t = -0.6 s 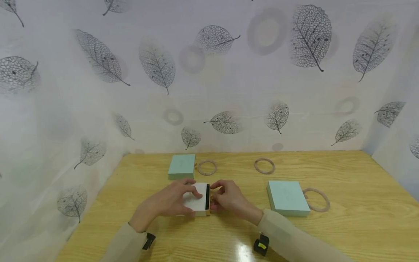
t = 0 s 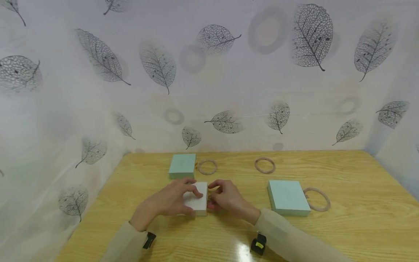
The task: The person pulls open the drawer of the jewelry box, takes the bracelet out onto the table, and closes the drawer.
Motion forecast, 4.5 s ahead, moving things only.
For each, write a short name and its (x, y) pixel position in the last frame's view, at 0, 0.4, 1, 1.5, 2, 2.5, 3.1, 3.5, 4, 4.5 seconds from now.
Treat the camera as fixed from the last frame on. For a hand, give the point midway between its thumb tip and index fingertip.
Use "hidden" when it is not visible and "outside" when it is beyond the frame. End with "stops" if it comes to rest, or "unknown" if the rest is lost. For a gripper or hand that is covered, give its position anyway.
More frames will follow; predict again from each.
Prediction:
white jewelry box with drawer: (194, 199) (194, 197) (195, 197) (196, 198) (202, 195) (206, 195) (216, 190) (222, 185) (227, 179) (229, 177)
left hand: (197, 207) (196, 206) (196, 206) (198, 205) (208, 204) (213, 203) (223, 198) (229, 193) (234, 186) (235, 183)
right hand: (209, 193) (208, 192) (207, 192) (227, 191) (260, 186) (293, 187) (310, 193) (308, 202) (302, 208) (300, 209)

